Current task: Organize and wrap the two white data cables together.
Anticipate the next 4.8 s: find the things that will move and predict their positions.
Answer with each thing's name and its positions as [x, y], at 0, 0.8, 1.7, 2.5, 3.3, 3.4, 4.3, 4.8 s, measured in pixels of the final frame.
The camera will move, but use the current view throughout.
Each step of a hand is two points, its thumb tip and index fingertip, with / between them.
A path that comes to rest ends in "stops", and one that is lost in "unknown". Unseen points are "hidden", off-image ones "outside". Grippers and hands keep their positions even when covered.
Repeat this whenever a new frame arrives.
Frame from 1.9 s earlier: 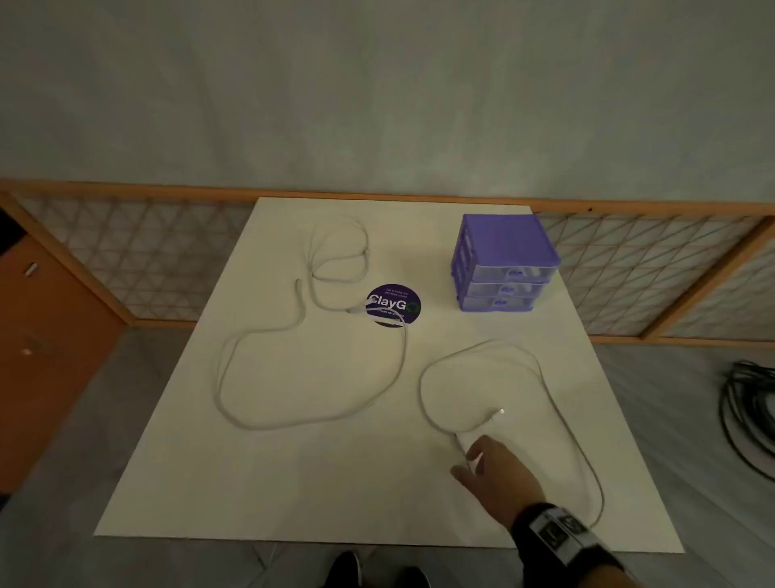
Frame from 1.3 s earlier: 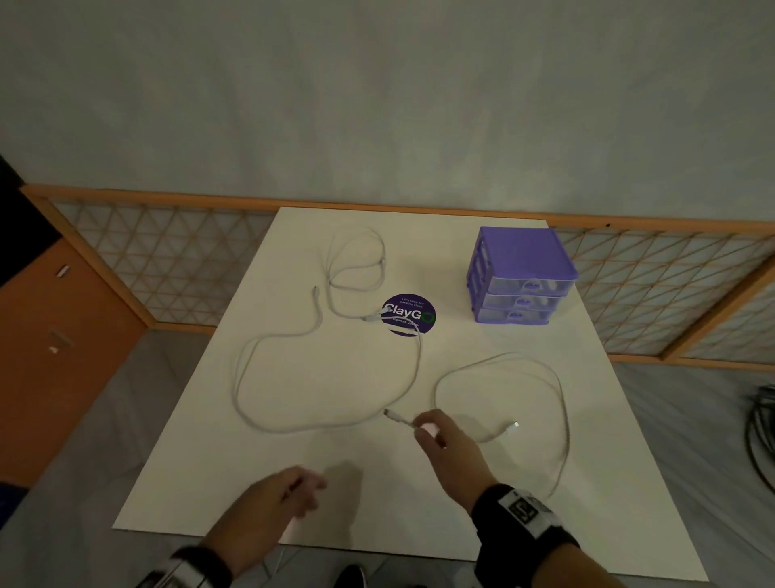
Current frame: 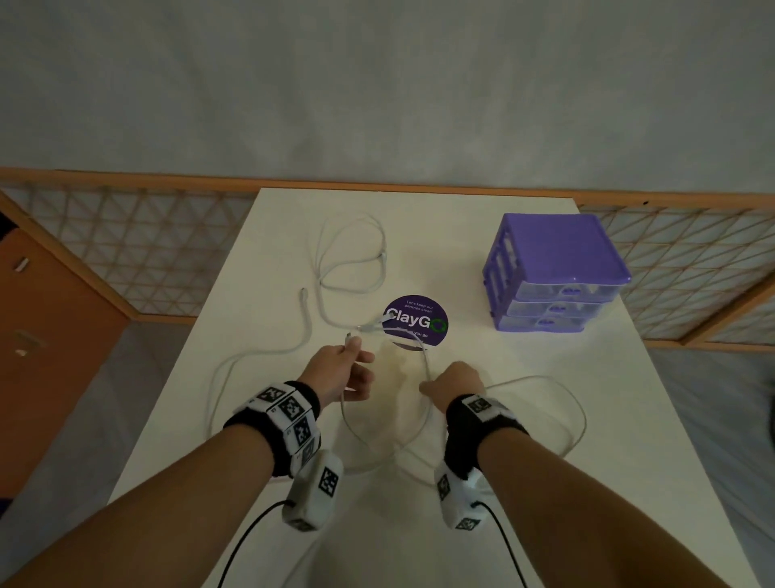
white data cable: [539, 377] [518, 379] [402, 448] [445, 467] [443, 484] [442, 477] [475, 445] [485, 413]
white data cable: [357, 469] [394, 505] [352, 532] [231, 407] [220, 405] [219, 398] [399, 484] [417, 466]
thin white data cable: [349, 263] [349, 263] [349, 267] [480, 316] [447, 363] [445, 356] [463, 400] [468, 379]
left hand: [358, 334]/[374, 359] [367, 306]/[387, 303] [308, 318]/[317, 325] [430, 329]/[435, 356] [435, 308]/[456, 332] [434, 303]/[451, 331] [338, 249]/[357, 262] [406, 297]/[436, 317]
right hand: [421, 384]/[441, 388] [406, 405]/[396, 412] [383, 352]/[371, 326] [474, 372]/[490, 367] [446, 360]/[442, 374] [442, 355]/[435, 377] [474, 356]/[484, 405] [484, 307]/[484, 350]

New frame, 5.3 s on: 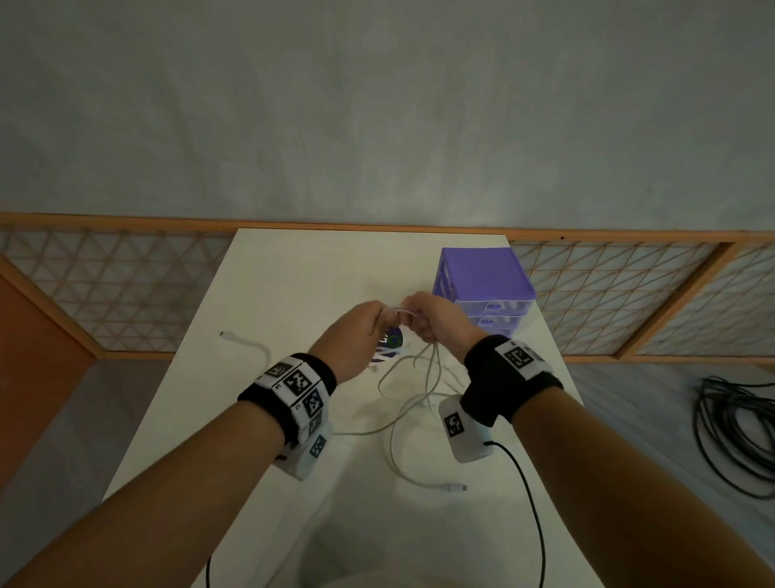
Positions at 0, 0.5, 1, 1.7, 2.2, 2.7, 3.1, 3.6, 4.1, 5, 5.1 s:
white data cable: [426, 376] [406, 246] [401, 268] [401, 262] [409, 274] [394, 258] [395, 249] [407, 251] [410, 226] [430, 253] [428, 258]
white data cable: [387, 424] [406, 246] [401, 268] [401, 262] [409, 274] [394, 258] [395, 249] [407, 251] [410, 226] [430, 253] [428, 258]
thin white data cable: [412, 364] [406, 246] [401, 268] [401, 262] [409, 274] [394, 258] [395, 249] [407, 251] [410, 226] [430, 253] [428, 258]
left hand: [394, 310]/[398, 330] [393, 289]/[384, 298] [413, 329]/[409, 343] [441, 342]/[437, 323] [383, 352]/[373, 350] [382, 329]/[384, 317] [429, 321]/[414, 344] [387, 341]/[366, 365] [376, 336]/[360, 360] [356, 348]/[338, 378] [346, 337]/[329, 371]
right hand: [404, 303]/[412, 320] [428, 268]/[418, 289] [435, 258]/[445, 273] [448, 272]/[448, 277] [451, 240]/[447, 263] [454, 230]/[431, 243] [436, 197]/[429, 208] [445, 202]/[436, 216] [446, 172]/[450, 171] [524, 166]/[519, 184] [526, 171]/[521, 190]

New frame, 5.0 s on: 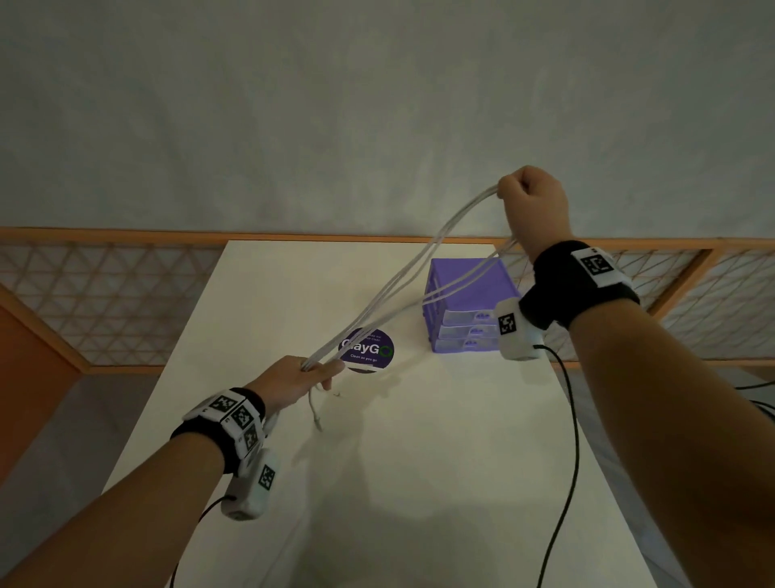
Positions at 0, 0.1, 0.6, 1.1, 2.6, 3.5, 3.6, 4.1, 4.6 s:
white data cable: [418, 267] [417, 271] [392, 297] [376, 356] [377, 283] [368, 308] [365, 313] [362, 312] [378, 325]
white data cable: [418, 267] [417, 271] [392, 297] [376, 356] [377, 283] [368, 308] [365, 313] [362, 312] [378, 325]
thin white data cable: [418, 267] [417, 271] [392, 297] [376, 356] [377, 283] [368, 308] [365, 313] [362, 312] [378, 325]
left hand: [346, 361]/[329, 392] [336, 351]/[320, 385] [284, 315]/[278, 349] [294, 297]/[295, 323] [392, 335]/[371, 318] [394, 293]/[369, 325] [396, 309]/[369, 334] [373, 256]/[366, 290] [370, 265]/[379, 301]
right hand: [507, 182]/[503, 199] [509, 187]/[505, 204] [513, 244]/[501, 257] [452, 406]/[446, 416] [410, 267]/[405, 264] [389, 312]/[379, 265] [400, 289]/[393, 276] [354, 308]/[371, 321] [352, 331]/[354, 340]

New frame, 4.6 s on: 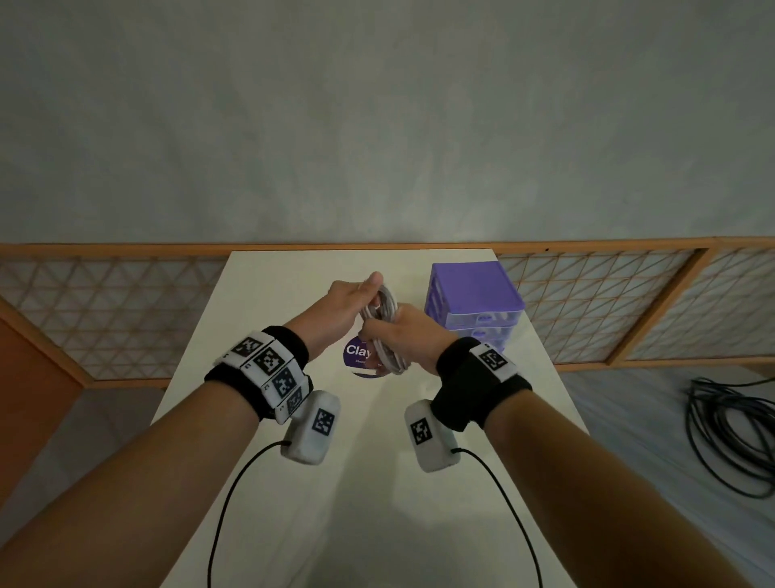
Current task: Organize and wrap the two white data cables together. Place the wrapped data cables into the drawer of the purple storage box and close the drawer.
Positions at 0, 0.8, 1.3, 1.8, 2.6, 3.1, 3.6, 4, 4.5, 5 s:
white data cable: [385, 327] [430, 327] [511, 368] [500, 342] [541, 385] [516, 364] [495, 347] [481, 336] [480, 336] [496, 340]
white data cable: [385, 327] [430, 327] [511, 368] [500, 342] [541, 385] [516, 364] [495, 347] [481, 336] [480, 336] [496, 340]
thin white data cable: [385, 327] [430, 327] [511, 368] [500, 342] [541, 385] [516, 364] [495, 347] [481, 336] [480, 336] [496, 340]
clear drawer of the purple storage box: [487, 333] [487, 333] [487, 333] [482, 332] [499, 359] [481, 360] stops
left hand: [377, 269]/[385, 304] [435, 298]/[415, 301] [466, 307]/[467, 300] [454, 312]/[467, 301] stops
right hand: [360, 333]/[362, 342] [395, 348]/[407, 355] [484, 359]/[481, 372] [475, 329]/[470, 337] [509, 378]/[510, 391] unknown

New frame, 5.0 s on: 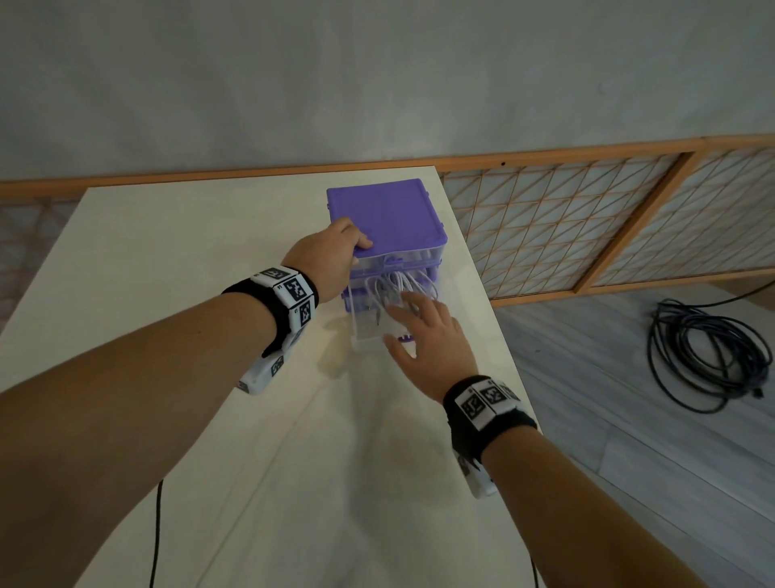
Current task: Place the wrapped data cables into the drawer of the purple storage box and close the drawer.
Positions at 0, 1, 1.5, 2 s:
clear drawer of the purple storage box: [392, 315] [395, 300] [390, 284] [388, 275]
left hand: [351, 258]/[366, 240] [366, 279]/[353, 233] [366, 297]/[341, 235] [353, 275]/[337, 237]
right hand: [388, 334]/[389, 306] [438, 312]/[445, 252] [432, 285]/[433, 238] [438, 264]/[431, 237]

